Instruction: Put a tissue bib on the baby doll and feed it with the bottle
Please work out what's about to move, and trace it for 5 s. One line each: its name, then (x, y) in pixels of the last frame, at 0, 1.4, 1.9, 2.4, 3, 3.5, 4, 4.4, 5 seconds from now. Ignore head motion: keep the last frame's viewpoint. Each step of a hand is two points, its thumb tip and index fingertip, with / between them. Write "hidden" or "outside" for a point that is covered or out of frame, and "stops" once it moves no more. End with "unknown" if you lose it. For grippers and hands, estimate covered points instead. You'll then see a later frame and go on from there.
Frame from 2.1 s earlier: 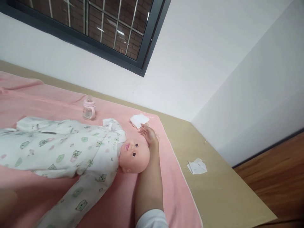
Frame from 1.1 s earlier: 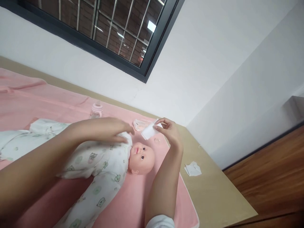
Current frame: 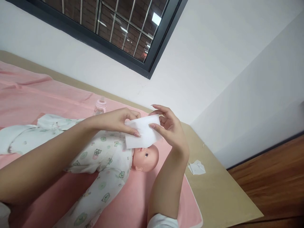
white tissue: (142, 132) (132, 151) (132, 151) (133, 147) (137, 142) (138, 142) (138, 142) (138, 146) (138, 147)
left hand: (141, 136)/(137, 135) (137, 148)/(132, 144) (134, 146)/(131, 143) (133, 143)/(130, 139) (134, 140)/(132, 139) (139, 140)/(140, 142) (138, 137)/(138, 140) (137, 139)/(137, 138) (136, 142)/(136, 143)
right hand: (151, 123)/(152, 105) (146, 134)/(147, 130) (147, 134)/(148, 130) stops

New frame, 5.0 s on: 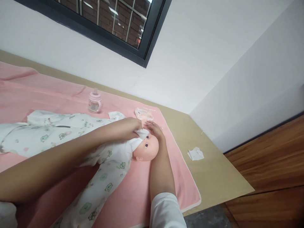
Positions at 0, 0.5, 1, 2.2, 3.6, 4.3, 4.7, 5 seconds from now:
white tissue: (138, 139) (138, 135) (138, 133) (135, 138) (138, 131) (138, 138) (138, 135) (138, 132)
left hand: (135, 134)/(135, 134) (134, 132)/(134, 132) (134, 131)/(133, 130) (131, 137)/(130, 138) (134, 128)/(134, 132) (133, 136)/(134, 139) (131, 134)/(133, 135) (132, 132)/(133, 133)

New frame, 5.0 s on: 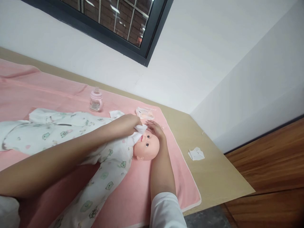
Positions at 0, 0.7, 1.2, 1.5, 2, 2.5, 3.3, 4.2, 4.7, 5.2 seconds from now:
white tissue: (139, 131) (129, 102) (132, 106) (151, 113) (153, 120) (149, 107) (145, 112) stops
baby bottle with pink collar: (96, 101) (96, 101) (96, 101) (96, 101) (96, 101) (96, 101) (96, 101) (95, 100) (92, 98) (118, 100)
clear bottle cap: hidden hidden hidden (160, 128) (160, 128) (160, 128) (162, 119) (165, 126) (165, 126) hidden
left hand: (133, 131)/(134, 132) (127, 103)/(130, 101) (125, 105)/(130, 107) (98, 78)/(103, 77) (76, 80)/(78, 80) (79, 76)/(80, 75) (93, 106)/(103, 105) (99, 110)/(96, 109) (89, 103)/(91, 102) (109, 101)/(112, 105)
right hand: (148, 123)/(148, 121) (153, 113)/(152, 108) (132, 110)/(132, 95) (152, 110)/(157, 104) (157, 115)/(155, 113) (152, 107)/(151, 104) (163, 121)/(162, 117) (161, 125)/(165, 124) (160, 126)/(165, 124) unknown

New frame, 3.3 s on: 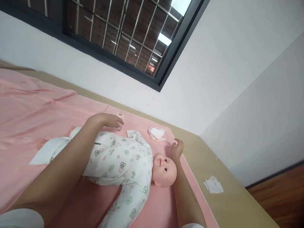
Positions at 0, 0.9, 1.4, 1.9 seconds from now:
baby bottle with pink collar: (119, 120) (117, 121) (116, 120) (142, 125)
clear bottle cap: (175, 142) (178, 149) (178, 149) hidden
left hand: (118, 128)/(124, 126) (120, 131)/(117, 129) (114, 124)/(114, 123) (136, 127)/(137, 130)
right hand: (175, 144)/(174, 139) (172, 147)/(176, 146) (171, 148)/(176, 146) unknown

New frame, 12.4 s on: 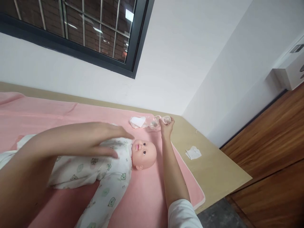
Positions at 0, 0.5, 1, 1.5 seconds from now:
baby bottle with pink collar: (156, 124) (136, 116) (125, 120) (123, 122)
clear bottle cap: (167, 120) (150, 113) (138, 118) (135, 120)
right hand: (161, 119)/(169, 117) (138, 116)/(150, 108) (128, 120)/(137, 108) (122, 126)/(131, 111)

